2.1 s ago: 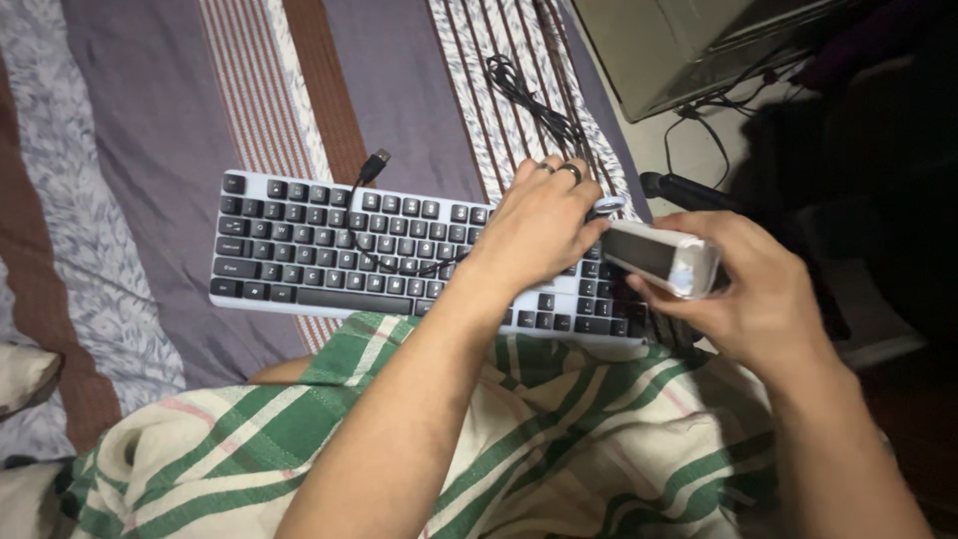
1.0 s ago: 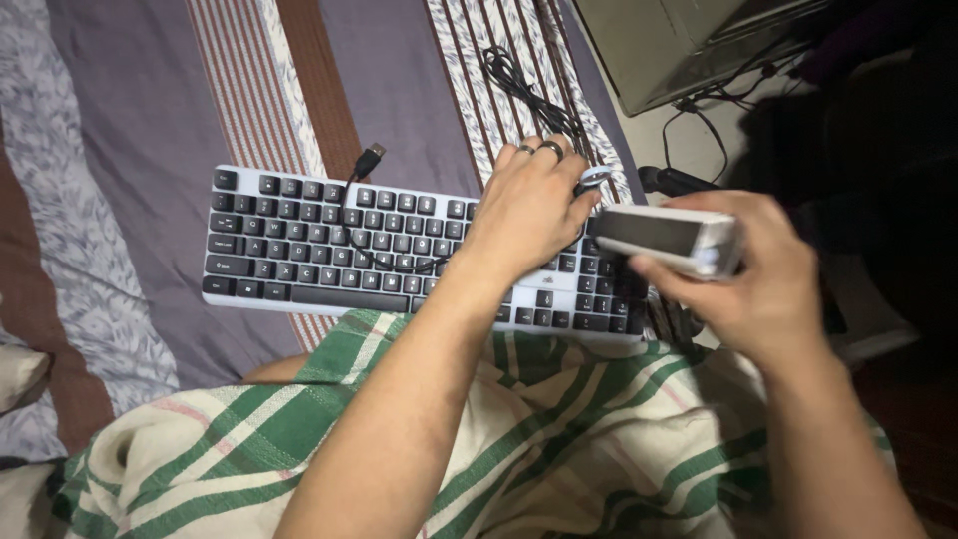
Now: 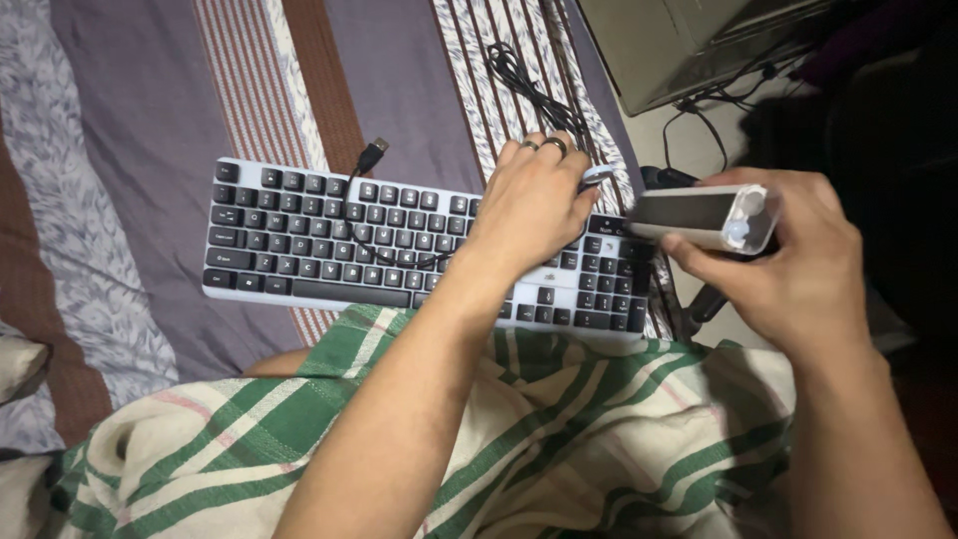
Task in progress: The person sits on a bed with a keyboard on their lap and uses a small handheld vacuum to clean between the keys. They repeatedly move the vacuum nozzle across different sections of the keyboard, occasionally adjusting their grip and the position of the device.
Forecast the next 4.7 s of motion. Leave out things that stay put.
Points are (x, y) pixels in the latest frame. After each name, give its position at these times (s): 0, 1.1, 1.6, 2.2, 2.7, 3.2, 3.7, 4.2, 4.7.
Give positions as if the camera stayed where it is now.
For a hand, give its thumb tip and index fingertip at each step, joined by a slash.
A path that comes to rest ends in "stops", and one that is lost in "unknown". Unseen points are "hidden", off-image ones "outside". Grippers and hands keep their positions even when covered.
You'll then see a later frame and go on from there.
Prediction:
white and black keyboard cleaning brush: (700, 217) (698, 225) (653, 258) (651, 254) (645, 256) (640, 260) (663, 254) (807, 280) outside
light blue ring keycap puller: (600, 174) (590, 174) (600, 176) (599, 173) (600, 173) (603, 176) (605, 174) (627, 178) (681, 237)
left hand: (592, 192)/(580, 174) (590, 193)/(577, 169) (602, 198)/(588, 171) (600, 197)/(587, 168) (601, 197)/(585, 172) (603, 199)/(590, 170) (604, 198)/(592, 170) (638, 213)/(621, 191) (687, 251)/(702, 251)
right hand: (666, 246)/(712, 194) (670, 250)/(714, 198) (627, 282)/(658, 228) (625, 274)/(665, 230) (616, 277)/(658, 233) (615, 277)/(645, 232) (633, 273)/(680, 228) (768, 290)/(849, 252) (910, 380)/outside

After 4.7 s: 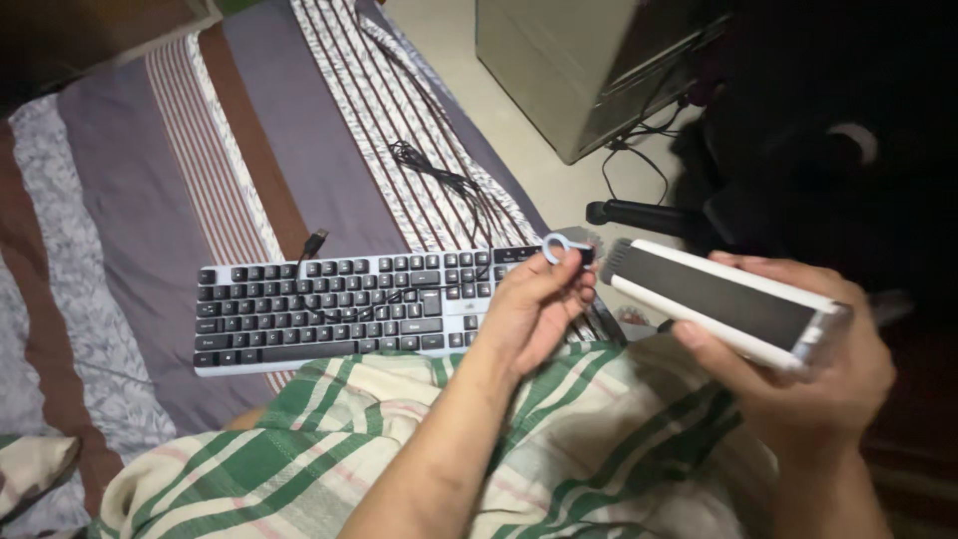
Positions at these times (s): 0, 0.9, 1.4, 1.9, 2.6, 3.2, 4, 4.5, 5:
white and black keyboard cleaning brush: (718, 302) (755, 336) (733, 344) (748, 337) (719, 300) (690, 282) (678, 285) (705, 279) (705, 277)
light blue ring keycap puller: (560, 249) (632, 309) (603, 285) (622, 269) (596, 251) (579, 242) (574, 236) (573, 236) (581, 239)
black keycap: (585, 256) (600, 318) (636, 294) (648, 277) hidden hidden hidden (597, 245) (605, 252)
left hand: (566, 258)/(581, 256) (636, 321)/(642, 290) (615, 299)/(624, 297) (630, 275)/(639, 280) (604, 259)/(613, 262) (586, 252)/(593, 253) (585, 243)/(592, 243) (582, 243)/(591, 246) (590, 246)/(595, 247)
right hand: (686, 316)/(759, 267) (734, 350)/(785, 312) (687, 358)/(756, 321) (700, 346)/(772, 315) (673, 314)/(736, 278) (651, 310)/(707, 260) (640, 315)/(694, 262) (661, 295)/(722, 252) (664, 292)/(726, 245)

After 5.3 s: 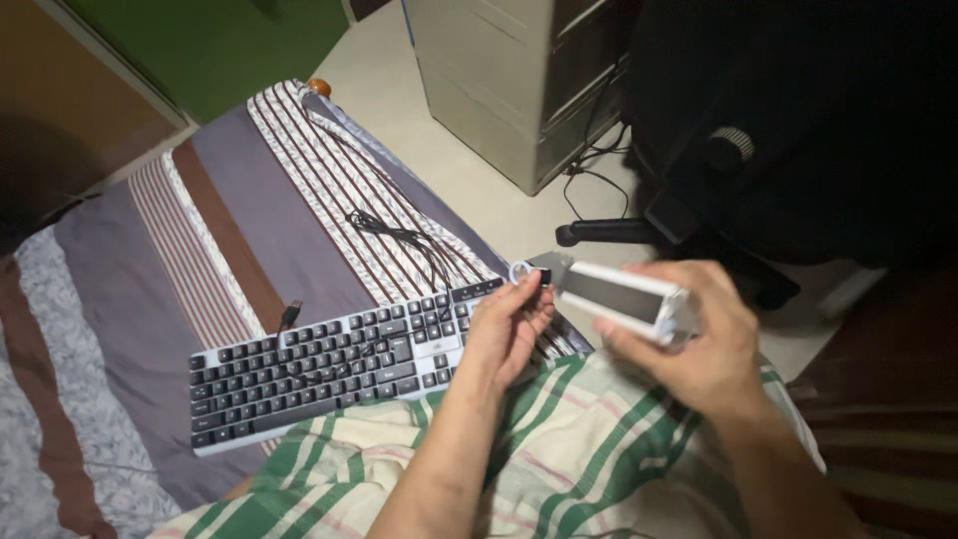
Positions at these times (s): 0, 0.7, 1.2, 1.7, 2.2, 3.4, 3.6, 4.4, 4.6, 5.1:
white and black keyboard cleaning brush: (620, 301) (592, 312) (587, 315) (558, 284) (411, 251) (385, 278) stops
light blue ring keycap puller: (524, 273) (523, 280) (525, 282) (457, 288) (372, 307) (418, 313) (444, 317) (476, 293) (476, 292) (480, 305)
black keycap: (545, 277) hidden hidden hidden hidden hidden hidden (461, 315) (462, 309) (479, 306)
left hand: (530, 277)/(540, 277) (533, 287)/(541, 286) (535, 289)/(543, 289) (478, 298)/(478, 301) (389, 319)/(379, 310) (425, 331)/(424, 305) (453, 339)/(449, 311) (472, 322)/(465, 309) (472, 314)/(467, 303) (485, 314)/(485, 307)
right hand: (602, 323)/(639, 266) (572, 338)/(603, 284) (571, 342)/(602, 284) (538, 302)/(557, 256) (423, 284)/(416, 226) (423, 329)/(417, 299) (437, 330)/(437, 311) (482, 297)/(484, 292) (477, 293)/(482, 289) (479, 309)/(484, 291)

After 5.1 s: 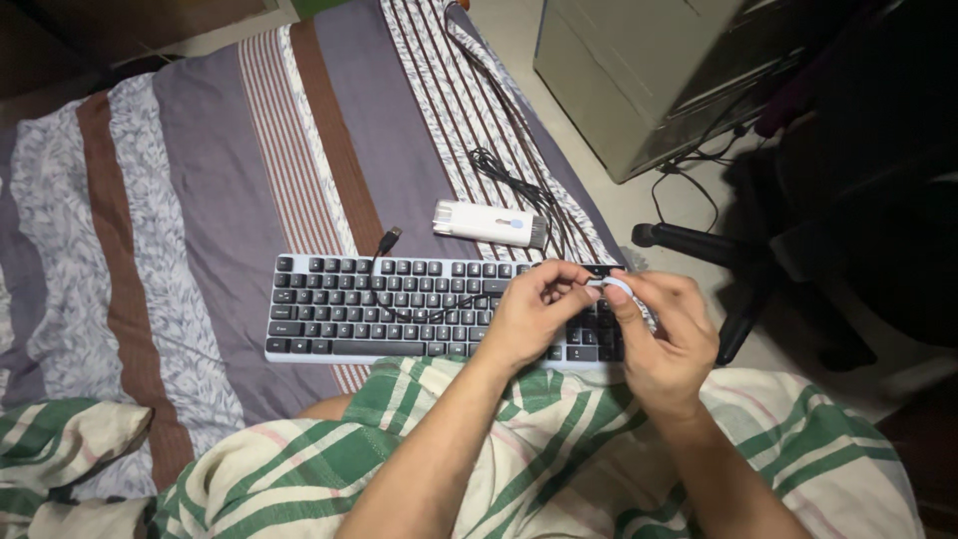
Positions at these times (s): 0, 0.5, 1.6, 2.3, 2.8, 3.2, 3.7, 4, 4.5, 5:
light blue ring keycap puller: (614, 286) (643, 304) hidden hidden hidden hidden hidden hidden hidden hidden
left hand: (594, 294)/(590, 286) (593, 301)/(588, 280) (587, 291)/(590, 276) (568, 280)/(572, 264) (581, 294)/(576, 273) (583, 297)/(579, 269) (584, 297)/(580, 270) (590, 305)/(586, 286) stops
right hand: (612, 291)/(623, 273) (660, 287)/(646, 280) (608, 305)/(609, 278) (600, 305)/(598, 286) (598, 304)/(597, 288) (603, 312)/(598, 290) (597, 299)/(607, 269) (603, 294)/(607, 270) (606, 288)/(609, 266) (597, 294)/(606, 287)

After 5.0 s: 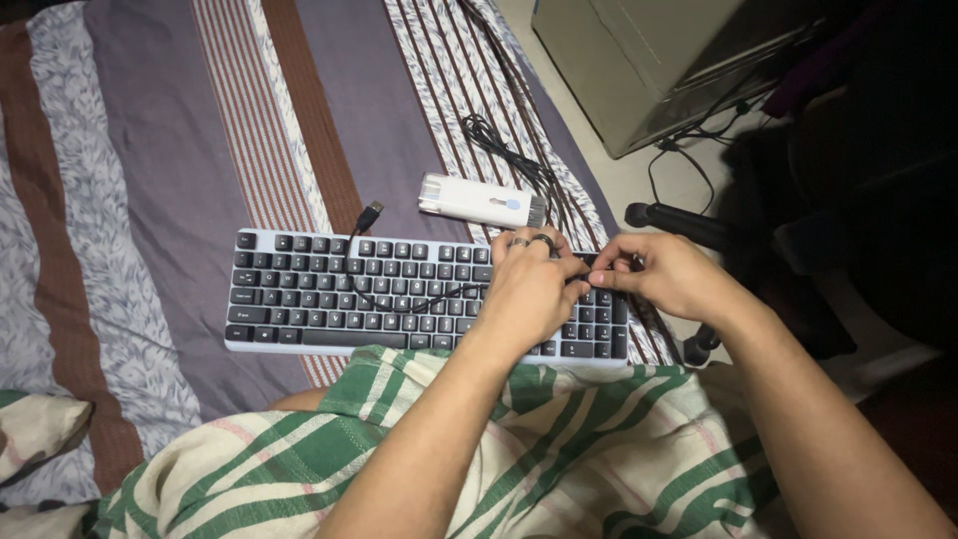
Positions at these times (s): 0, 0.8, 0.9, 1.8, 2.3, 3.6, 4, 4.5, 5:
left hand: (583, 289)/(582, 276) (571, 276)/(577, 265) (573, 275)/(579, 263) (597, 281)/(582, 242) (594, 284)/(572, 252) (587, 282)/(571, 253) (587, 279)/(572, 249) (584, 280)/(575, 252) (577, 304)/(579, 281)
right hand: (594, 284)/(601, 276) (599, 294)/(604, 273) (599, 292)/(604, 273) (603, 287)/(619, 254) (601, 288)/(627, 257) (595, 283)/(620, 259) (596, 287)/(615, 261) (595, 288)/(622, 255) (656, 260)/(638, 277)

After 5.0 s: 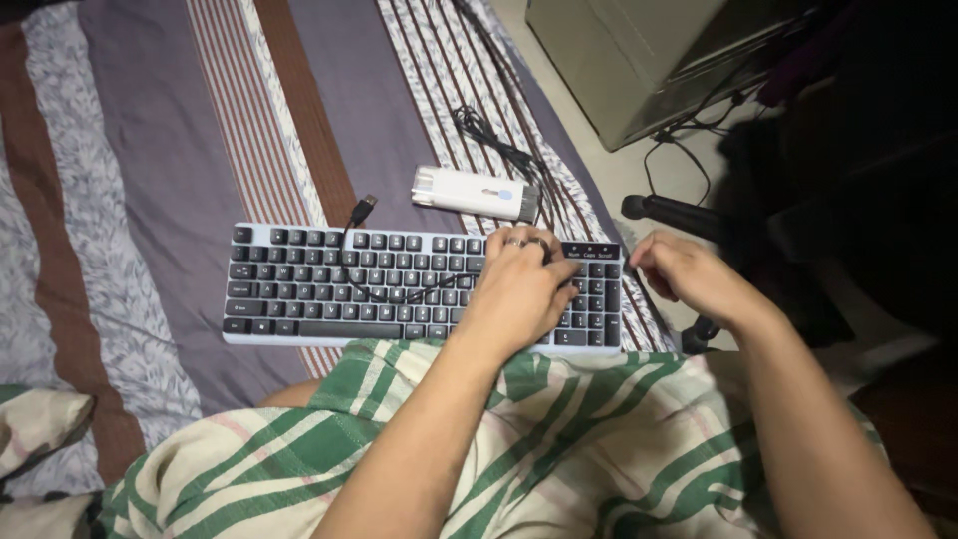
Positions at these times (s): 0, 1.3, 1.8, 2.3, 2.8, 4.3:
light blue ring keycap puller: hidden (594, 282) (614, 279) (604, 280) (591, 283) (581, 285)
left hand: (573, 292)/(574, 269) (575, 299)/(571, 278) (580, 309)/(574, 286) (575, 287)/(574, 276) (580, 300)/(571, 277) (579, 317)/(571, 244)
right hand: (650, 249)/(633, 266) (599, 290)/(602, 274) (615, 285)/(620, 270) (607, 288)/(611, 272) (602, 293)/(606, 278) (587, 298)/(588, 272)

